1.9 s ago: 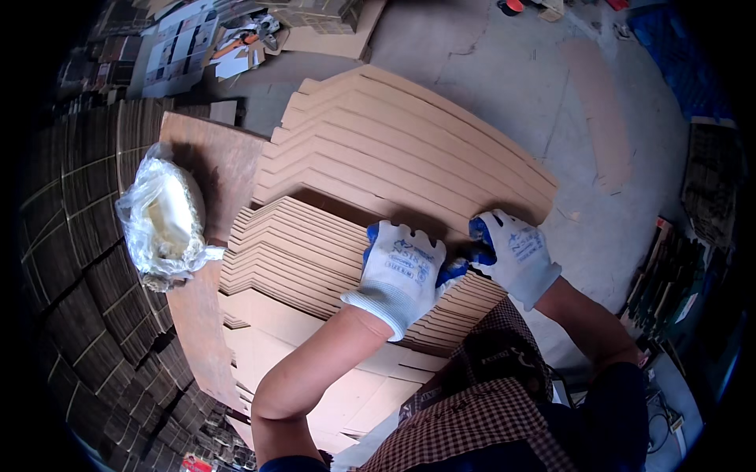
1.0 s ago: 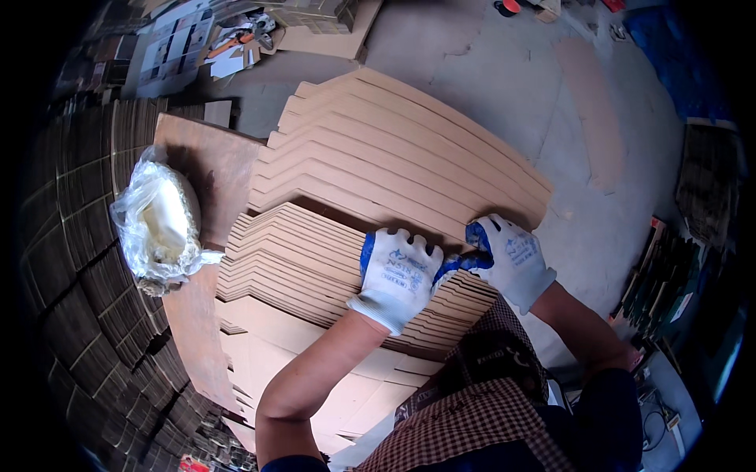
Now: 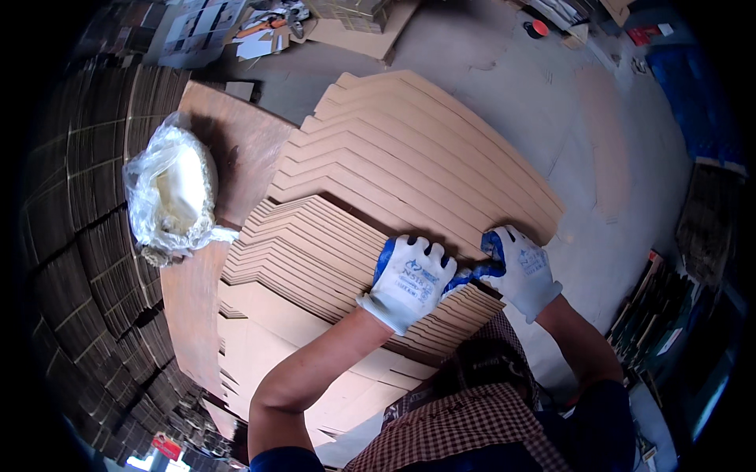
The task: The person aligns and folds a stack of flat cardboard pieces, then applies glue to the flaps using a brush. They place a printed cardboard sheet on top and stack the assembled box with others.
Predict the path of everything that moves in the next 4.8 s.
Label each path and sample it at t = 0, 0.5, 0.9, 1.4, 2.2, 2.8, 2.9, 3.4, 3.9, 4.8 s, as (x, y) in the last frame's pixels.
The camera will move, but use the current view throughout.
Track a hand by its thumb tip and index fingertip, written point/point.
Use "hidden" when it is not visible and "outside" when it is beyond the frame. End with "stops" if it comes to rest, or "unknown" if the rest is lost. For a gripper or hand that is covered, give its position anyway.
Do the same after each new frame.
stack of flat brown cardboard blanks: (360, 260) (352, 255) (334, 285) (325, 312) (375, 256) (383, 256) (380, 257) (371, 254) (370, 254) (356, 252)
left hand: (448, 276)/(436, 271) (432, 261)/(439, 242) (466, 284)/(454, 259) (490, 248)/(476, 241) (455, 315)/(452, 294) (450, 314)/(461, 277) (459, 321)/(464, 281) (463, 327)/(464, 280) (464, 317)/(468, 287) (491, 308)/(483, 286)
right hand: (483, 274)/(491, 236) (478, 269)/(493, 242) (492, 256)/(511, 216) (504, 237)/(518, 221) (475, 268)/(489, 240) (470, 282)/(484, 238) (474, 276)/(487, 237) (475, 278)/(489, 235) (476, 275)/(488, 238) (487, 273)/(489, 239)

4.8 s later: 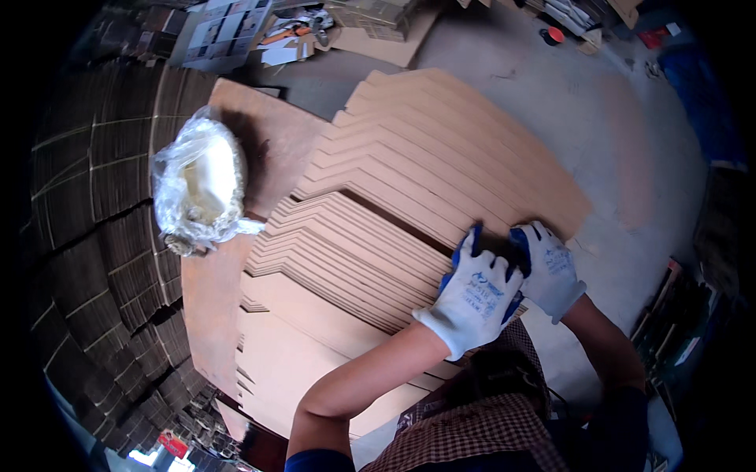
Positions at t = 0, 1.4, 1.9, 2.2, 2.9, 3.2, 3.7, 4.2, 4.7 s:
stack of flat brown cardboard blanks: (384, 248) (396, 254) (384, 272) (392, 256) (396, 253) (392, 257) (394, 258) (404, 252) (391, 252)
left hand: (518, 302)/(510, 280) (497, 300)/(485, 285) (509, 332)/(492, 324) (504, 297)/(481, 294) (501, 297)/(482, 293) (491, 297)/(477, 292) (485, 293)/(475, 285) (453, 287)/(468, 262) (486, 292)/(494, 277)
right hand: (513, 269)/(515, 235) (503, 274)/(512, 236) (503, 279)/(513, 237) (508, 261)/(514, 233) (503, 277)/(511, 236) (502, 280)/(511, 236) (500, 275)/(509, 236) stops

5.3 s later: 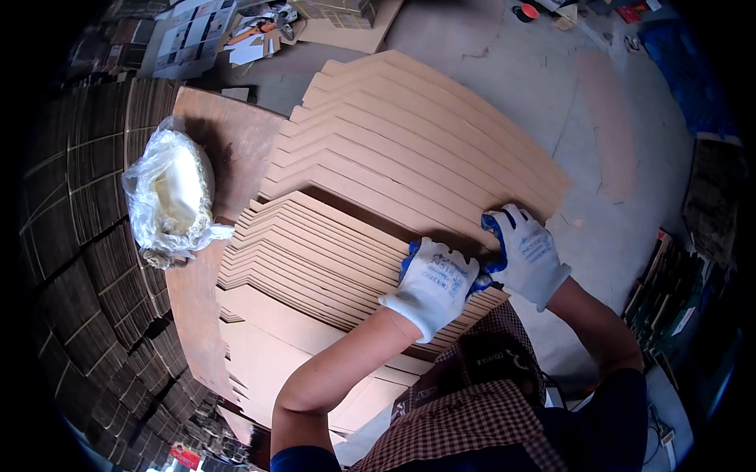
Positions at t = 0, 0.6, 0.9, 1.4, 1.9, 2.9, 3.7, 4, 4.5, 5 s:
left hand: (466, 285)/(456, 273) (463, 284)/(455, 273) (466, 281)/(461, 268) (461, 284)/(457, 273) (467, 305)/(461, 293) (452, 291)/(456, 272) (460, 293)/(460, 275) (457, 293)/(452, 279) (362, 237)/(353, 208) (325, 216)/(319, 183)
right hand: (487, 259)/(488, 219) (487, 263)/(487, 219) (486, 262)/(488, 218) (484, 265)/(487, 220) (482, 270)/(491, 220) (482, 267)/(485, 221) (477, 263)/(475, 218) (474, 262)/(474, 216) (478, 260)/(487, 228) (480, 308)/(498, 276)

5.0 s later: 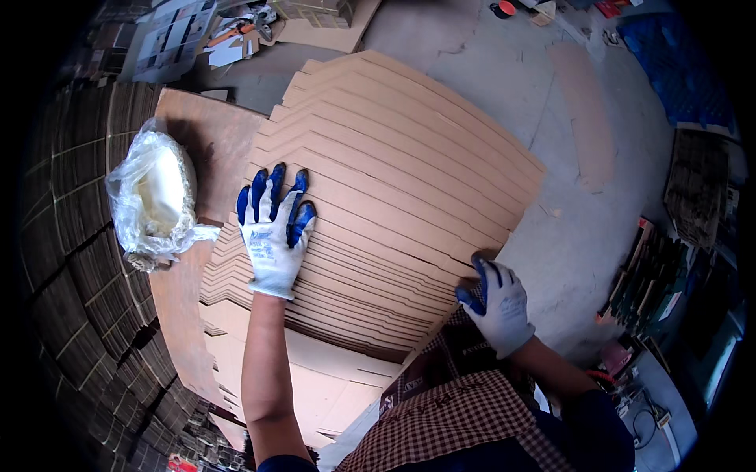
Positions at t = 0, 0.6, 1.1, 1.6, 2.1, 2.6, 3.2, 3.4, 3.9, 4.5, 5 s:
stack of flat brown cardboard blanks: (348, 242) (345, 243) (345, 241) (337, 242) (328, 251) (322, 257) (332, 250) (331, 252) (329, 255) (325, 258) (317, 266)
left hand: (305, 211)/(299, 179) (306, 209)/(298, 177) (313, 205)/(300, 178) (317, 204)/(303, 175) (372, 303)/(354, 259) (283, 238)/(254, 214) (414, 311)/(399, 258) (411, 319)/(397, 267) (398, 314)/(386, 263) (399, 323)/(385, 271) (393, 329)/(377, 281)
right hand: (462, 296)/(478, 265) (464, 294)/(471, 283) (469, 288)/(476, 275) (477, 284)/(489, 264) (421, 272)/(424, 249) (421, 264)/(425, 235) (417, 262)/(420, 236) (415, 259)/(419, 233) (415, 272)/(419, 245) stops

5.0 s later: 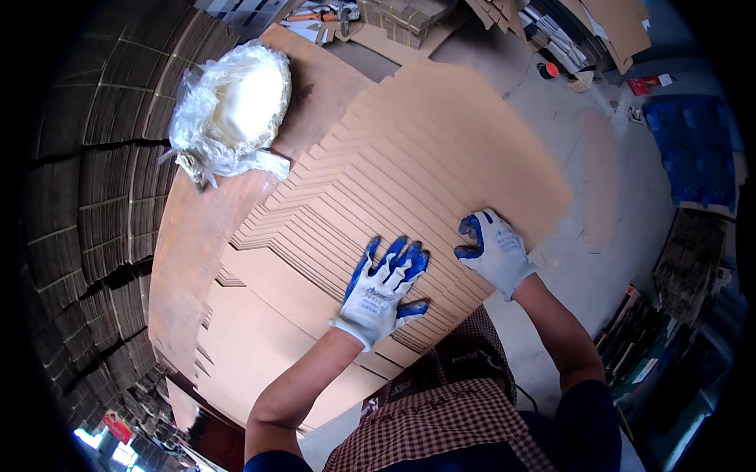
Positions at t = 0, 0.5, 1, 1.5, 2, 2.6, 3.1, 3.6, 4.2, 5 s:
stack of flat brown cardboard blanks: (370, 230) (373, 234) (376, 228) (378, 230) (376, 232) (377, 232) (377, 235) (374, 229) (366, 234) (362, 247)
right hand: (460, 251)/(469, 230) (454, 251)/(467, 221) (447, 255)/(460, 226) (441, 267)/(456, 227) (441, 264)/(455, 223) (442, 265)/(455, 224) (445, 263)/(457, 225) (455, 247)/(460, 226) (457, 246)/(462, 225) (411, 296)/(418, 277)

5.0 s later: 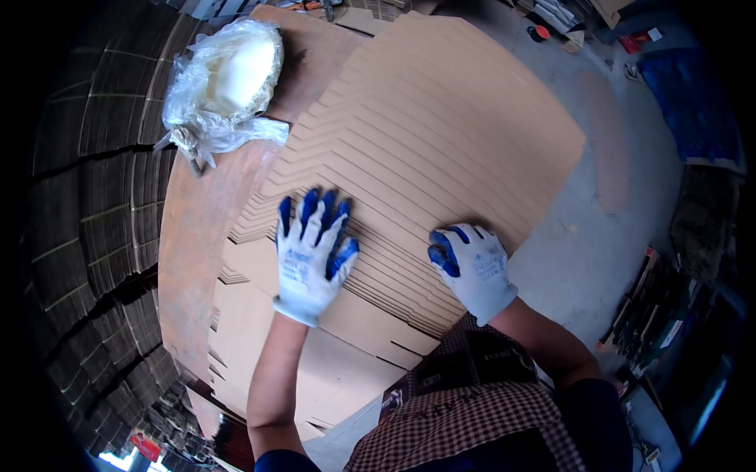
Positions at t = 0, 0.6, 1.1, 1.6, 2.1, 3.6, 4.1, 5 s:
stack of flat brown cardboard blanks: (374, 206) (376, 205) (372, 209) (382, 213) (388, 215) (388, 217) (385, 221) (382, 221)
left hand: (351, 248)/(347, 208) (406, 259)/(417, 227) (402, 270)/(409, 241) (347, 229)/(353, 202) (343, 229)/(351, 202) (355, 225)/(349, 201) stops
right hand: (434, 257)/(439, 236) (447, 247)/(451, 234) (448, 245)/(450, 234) (465, 319)/(478, 290) (464, 317)/(479, 287) (466, 319)/(474, 295) (461, 314)/(464, 295) (472, 309)/(474, 296)

